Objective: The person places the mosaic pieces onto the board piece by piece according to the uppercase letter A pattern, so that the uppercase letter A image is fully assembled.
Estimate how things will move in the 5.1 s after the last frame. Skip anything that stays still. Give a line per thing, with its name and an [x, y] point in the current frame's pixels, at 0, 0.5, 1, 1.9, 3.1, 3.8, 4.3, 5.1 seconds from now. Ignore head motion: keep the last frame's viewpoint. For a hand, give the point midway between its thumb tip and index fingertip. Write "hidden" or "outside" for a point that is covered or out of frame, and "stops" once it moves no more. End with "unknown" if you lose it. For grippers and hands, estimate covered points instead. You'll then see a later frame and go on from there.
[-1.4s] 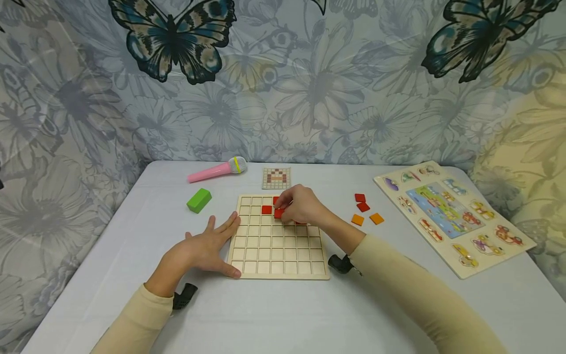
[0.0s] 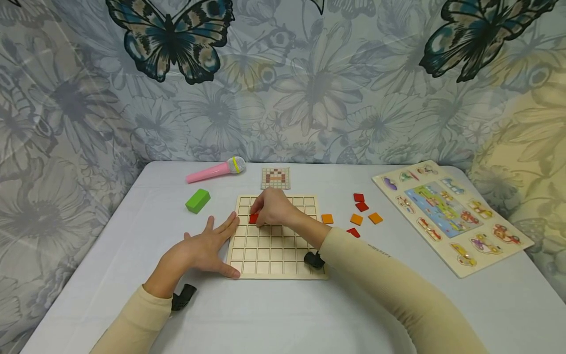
red square mosaic tile: [335, 234] [335, 234] [335, 234] [335, 234] [334, 234] [335, 234] [334, 234] [323, 229]
right hand: [262, 222] [261, 223] [261, 221] [298, 214] [343, 233] [343, 237] [342, 237] [332, 231]

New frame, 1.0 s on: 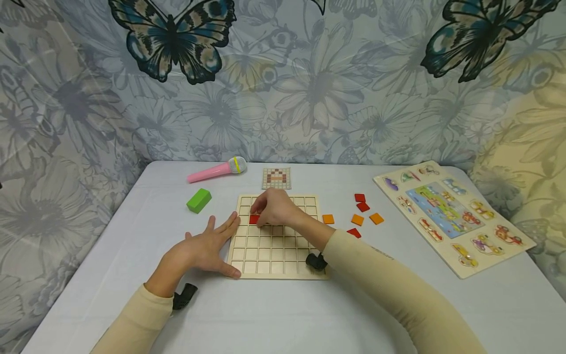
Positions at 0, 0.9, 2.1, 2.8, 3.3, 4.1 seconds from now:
red square mosaic tile: [336, 234] [336, 234] [335, 234] [336, 234] [335, 234] [324, 229]
right hand: [262, 221] [299, 214] [344, 233] [344, 237] [343, 237] [333, 231]

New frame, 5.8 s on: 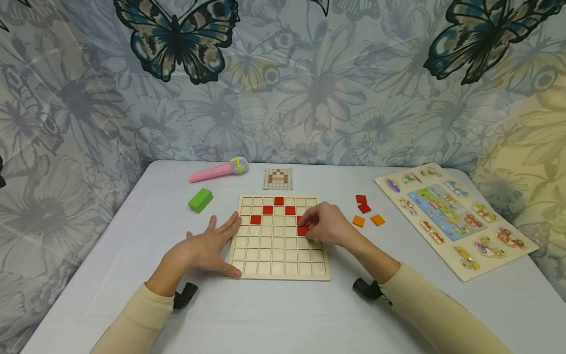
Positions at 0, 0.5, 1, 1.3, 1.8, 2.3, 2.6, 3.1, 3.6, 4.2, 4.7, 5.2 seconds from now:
red square mosaic tile: hidden hidden hidden hidden [352, 235] [353, 235] [352, 235] [351, 232] [344, 230] [325, 227] [300, 228] [281, 229]
right hand: [312, 233] [312, 233] [323, 230] [339, 225] [360, 229] [362, 236] [360, 237] [358, 234] [352, 231] [331, 228] [307, 230] [288, 232]

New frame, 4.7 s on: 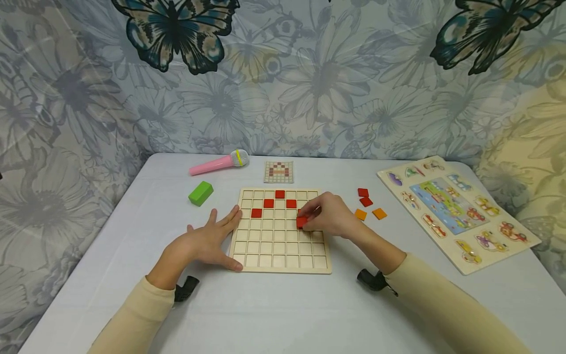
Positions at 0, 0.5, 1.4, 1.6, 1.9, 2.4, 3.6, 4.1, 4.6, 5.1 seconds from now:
red square mosaic tile: [302, 222] [282, 223] [259, 223] stops
right hand: [308, 224] [289, 226] [267, 226] [265, 226] [264, 227] [264, 227] [324, 210] [362, 202] [374, 202] [372, 205]

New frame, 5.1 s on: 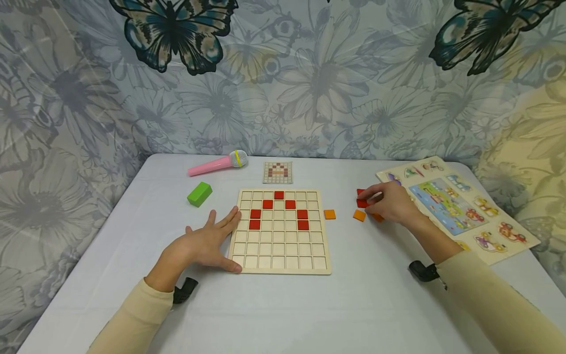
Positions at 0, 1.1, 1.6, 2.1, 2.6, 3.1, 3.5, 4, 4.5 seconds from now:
red square mosaic tile: [362, 203] [349, 207] [332, 219] [318, 231] [308, 235] [304, 236] stops
right hand: [371, 205] [357, 209] [340, 221] [324, 233] [316, 237] [313, 238] [312, 238] [321, 230] [343, 209]

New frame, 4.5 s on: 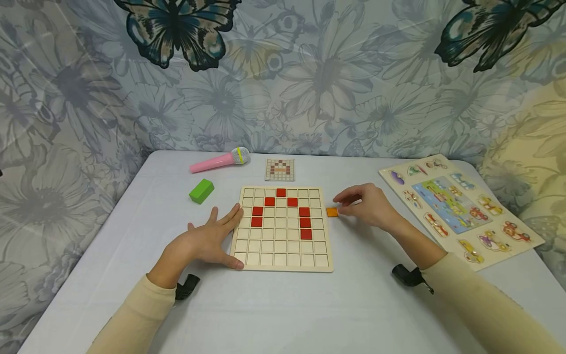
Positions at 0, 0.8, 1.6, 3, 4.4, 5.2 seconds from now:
red square mosaic tile: [364, 190] [365, 190] [363, 192] [333, 203] [268, 229] [255, 233]
right hand: [346, 207] [370, 190] [371, 193] [341, 205] [275, 232] [263, 236]

